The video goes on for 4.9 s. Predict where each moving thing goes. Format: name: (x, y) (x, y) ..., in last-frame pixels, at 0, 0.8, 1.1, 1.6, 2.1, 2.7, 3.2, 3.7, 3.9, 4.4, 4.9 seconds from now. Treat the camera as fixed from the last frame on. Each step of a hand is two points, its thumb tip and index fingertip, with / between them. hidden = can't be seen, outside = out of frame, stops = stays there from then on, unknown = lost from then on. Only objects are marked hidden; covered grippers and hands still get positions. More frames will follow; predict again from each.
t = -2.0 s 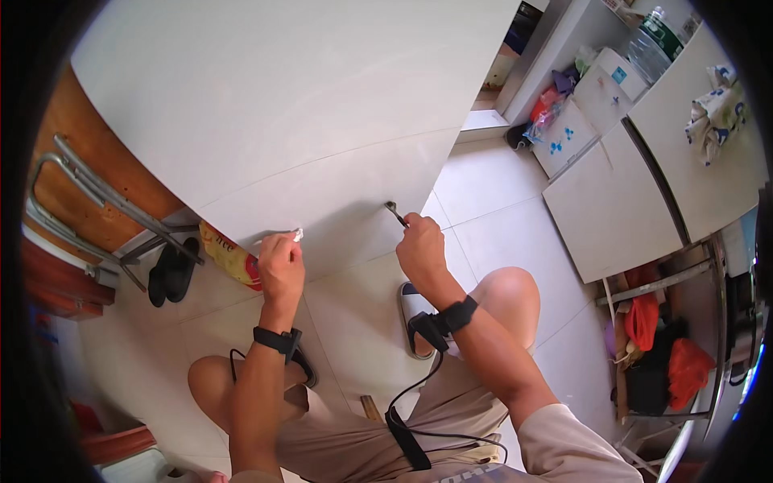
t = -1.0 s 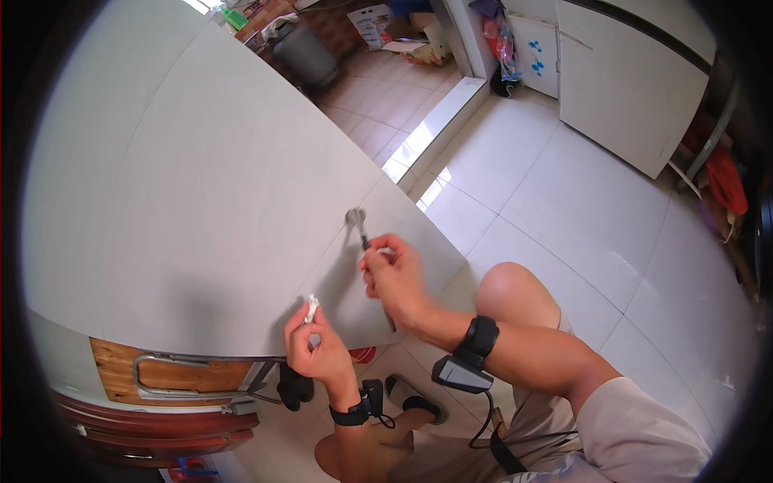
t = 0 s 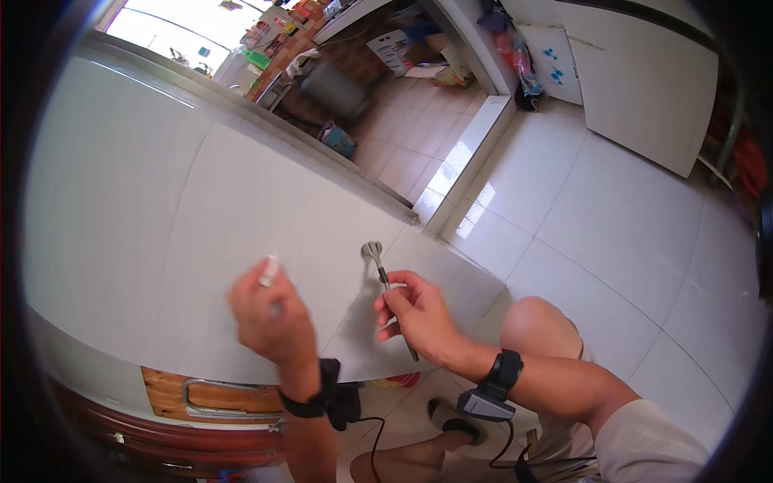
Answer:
small metal tool with a black handle: (384, 278) (412, 264) (416, 266) (407, 275) (406, 276) (405, 278) (404, 280) (396, 286) (400, 282) (390, 281) (368, 272)
small folded white tissue: (269, 270) (377, 249) (237, 189) (222, 200) (235, 172) (288, 246) (311, 243) (304, 252) (212, 232) (276, 308) (331, 370)
left hand: (274, 272)/(279, 286) (375, 276)/(381, 270) (234, 203)/(239, 214) (221, 215)/(223, 228) (248, 180)/(246, 199) (278, 263)/(285, 260) (309, 258)/(314, 267) (307, 258)/(311, 275) (214, 235)/(221, 255) (278, 312)/(285, 328) (335, 371)/(340, 387)
right hand: (387, 293)/(380, 281) (411, 275)/(406, 271) (417, 278)/(413, 275) (409, 289)/(405, 286) (408, 289)/(405, 287) (407, 291)/(403, 288) (407, 294)/(403, 293) (397, 298)/(392, 297) (400, 293)/(395, 292) (395, 293)/(392, 292) (371, 285)/(371, 286)

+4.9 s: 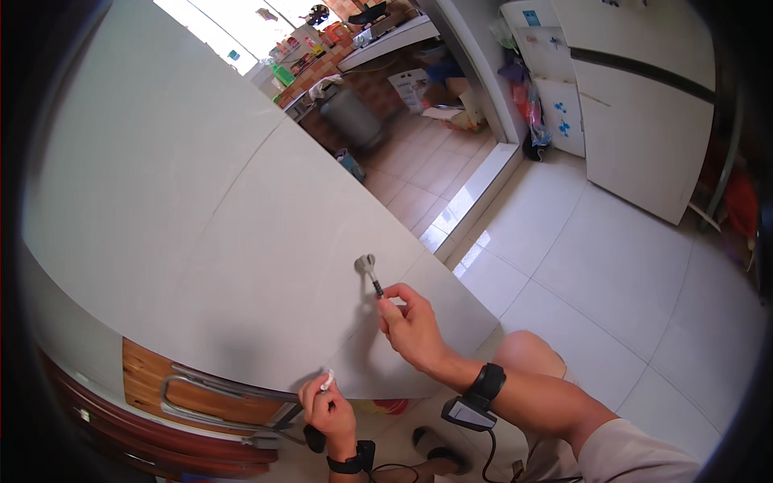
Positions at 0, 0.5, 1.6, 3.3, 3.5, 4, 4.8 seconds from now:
small metal tool with a black handle: (378, 289) (353, 293) (305, 341) (424, 308) (431, 306) (393, 337) (269, 297)
small folded white tissue: (327, 380) (365, 397) (381, 393) (222, 223) (328, 254) (241, 334) (329, 395)
left hand: (330, 383)/(334, 398) (369, 399)/(368, 412) (389, 394)/(385, 403) (234, 252)/(237, 257) (323, 273)/(328, 278) (242, 338)/(247, 349) (334, 398)/(332, 410)
right hand: (380, 301)/(379, 303) (352, 309)/(348, 306) (306, 349)/(308, 347) (423, 318)/(418, 327) (428, 313)/(419, 320) (399, 348)/(389, 358) (271, 310)/(272, 320)

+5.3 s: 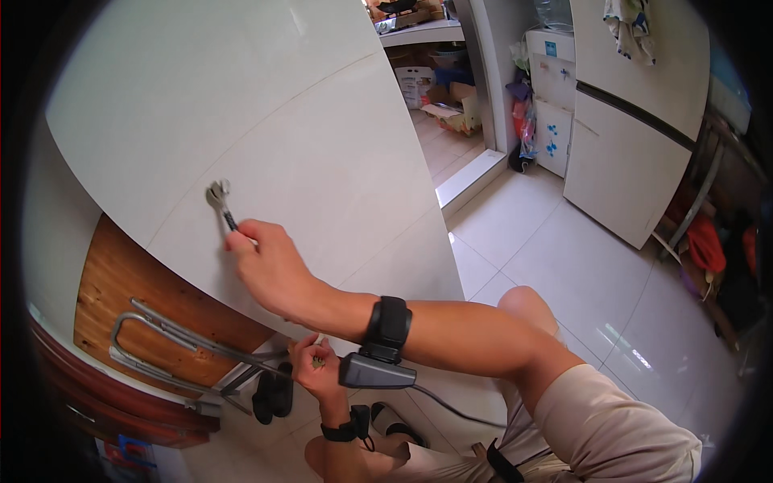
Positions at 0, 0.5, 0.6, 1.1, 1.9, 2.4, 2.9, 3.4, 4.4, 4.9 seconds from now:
small metal tool with a black handle: (231, 221) (268, 252) (267, 225) (397, 266) (288, 250) (241, 263) (378, 281) (386, 297) (391, 304) (421, 260)
small folded white tissue: (319, 339) (311, 340) (299, 338) (200, 226) (315, 340) (306, 344) (256, 319) (311, 312) (315, 328) (336, 322)
left hand: (326, 342)/(322, 355) (316, 344)/(314, 356) (304, 342)/(306, 356) (205, 230)/(207, 247) (320, 340)/(323, 353) (312, 345)/(312, 358) (262, 319)/(267, 341) (310, 319)/(317, 323) (323, 329)/(322, 342) (340, 325)/(340, 334)
right hand: (235, 234)/(236, 254) (274, 262)/(271, 274) (269, 239)/(264, 256) (399, 271)/(396, 285) (296, 267)/(300, 279) (249, 278)/(250, 295) (382, 293)/(380, 304) (391, 307)/(385, 317) (392, 305)/(386, 316) (417, 268)/(411, 275)

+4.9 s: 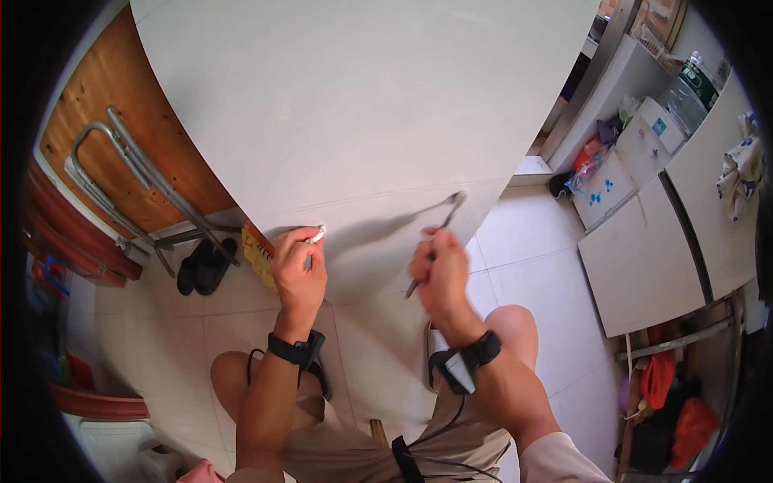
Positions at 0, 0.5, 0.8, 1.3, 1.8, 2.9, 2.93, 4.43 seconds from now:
small metal tool with a black handle: (447, 222) (428, 212) (356, 259) (316, 251) (472, 211) (348, 258) (345, 261) (432, 246)
small folded white tissue: (318, 234) (311, 234) (286, 228) (264, 230) (303, 227) (287, 239) (287, 239) (343, 255)
left hand: (319, 240)/(315, 252) (313, 241)/(307, 254) (292, 235)/(284, 251) (272, 234)/(268, 255) (306, 233)/(307, 247) (297, 240)/(288, 266) (297, 240)/(289, 266) (341, 269)/(339, 275)
right hand: (439, 227)/(426, 231) (423, 223)/(407, 229) (356, 264)/(354, 274) (324, 262)/(325, 268) (464, 216)/(450, 223) (350, 268)/(352, 278) (348, 271)/(350, 280) (422, 252)/(411, 264)

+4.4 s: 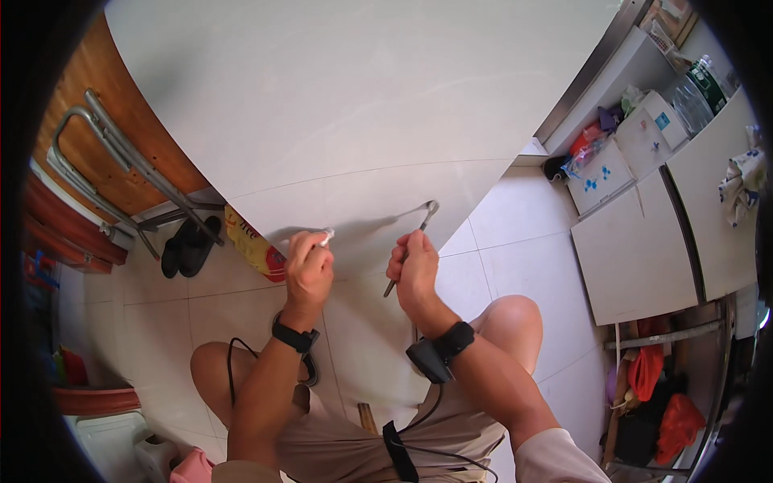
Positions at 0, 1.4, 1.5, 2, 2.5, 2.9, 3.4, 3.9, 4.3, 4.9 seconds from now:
small metal tool with a black handle: (423, 226) (309, 254) (331, 243) (425, 237) (423, 239) (360, 247) (349, 251) (343, 250) (441, 239) (402, 239)
small folded white tissue: (327, 235) hidden hidden (323, 225) (340, 247) (310, 227) (291, 237) (274, 246) (296, 237) (303, 248)
left hand: (325, 250)/(323, 256) (353, 310)/(358, 309) (364, 319)/(372, 315) (318, 239)/(322, 245) (334, 258)/(336, 260) (308, 234)/(309, 246) (310, 264)/(315, 263) (276, 250)/(278, 262) (295, 246)/(295, 255) (300, 262)/(301, 266)
right hand: (412, 233)/(400, 245) (327, 265)/(322, 261) (350, 256)/(343, 250) (437, 241)/(437, 240) (442, 243)/(441, 244) (378, 257)/(375, 258) (366, 261)/(363, 260) (363, 259)/(362, 262) (451, 246)/(453, 244) (413, 256)/(410, 257)

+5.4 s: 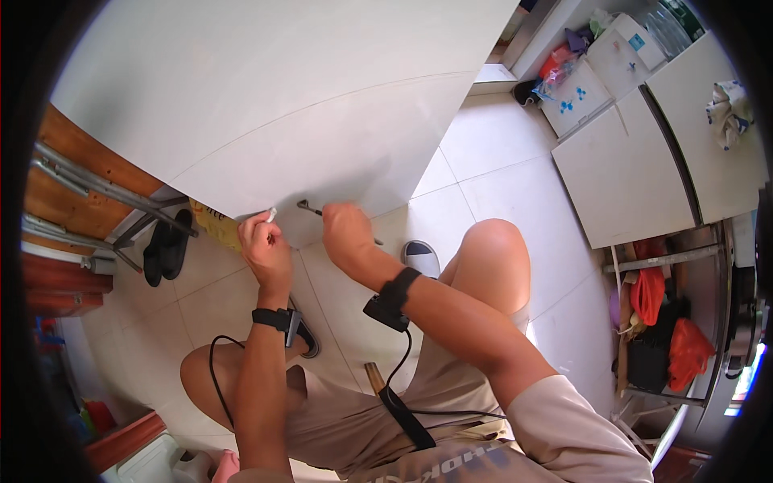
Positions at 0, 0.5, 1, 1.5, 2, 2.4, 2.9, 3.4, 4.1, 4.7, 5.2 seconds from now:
small metal tool with a black handle: (318, 211) (389, 193) (407, 178) (340, 196) (323, 215) (373, 177) (307, 221) (392, 149) (414, 130) (403, 110) (366, 95)
small folded white tissue: (272, 214) (279, 219) (276, 223) (271, 228) (267, 221) (276, 222) (274, 227) (237, 192) (303, 99) (253, 36) hidden
left hand: (271, 227)/(274, 233) (278, 232)/(279, 235) (276, 234)/(278, 234) (270, 240)/(272, 242) (266, 234)/(267, 236) (274, 231)/(276, 235) (269, 237)/(271, 239) (238, 201)/(236, 213) (290, 114)/(298, 119) (228, 58)/(233, 67) unknown
right hand: (332, 220)/(331, 225) (397, 195)/(400, 196) (417, 184)/(420, 185) (349, 205)/(351, 207) (332, 217)/(331, 220) (384, 186)/(384, 191) (321, 231)/(318, 232) (419, 161)/(405, 152) (440, 138)/(426, 134) (423, 139)/(407, 125) (370, 125)/(360, 105)

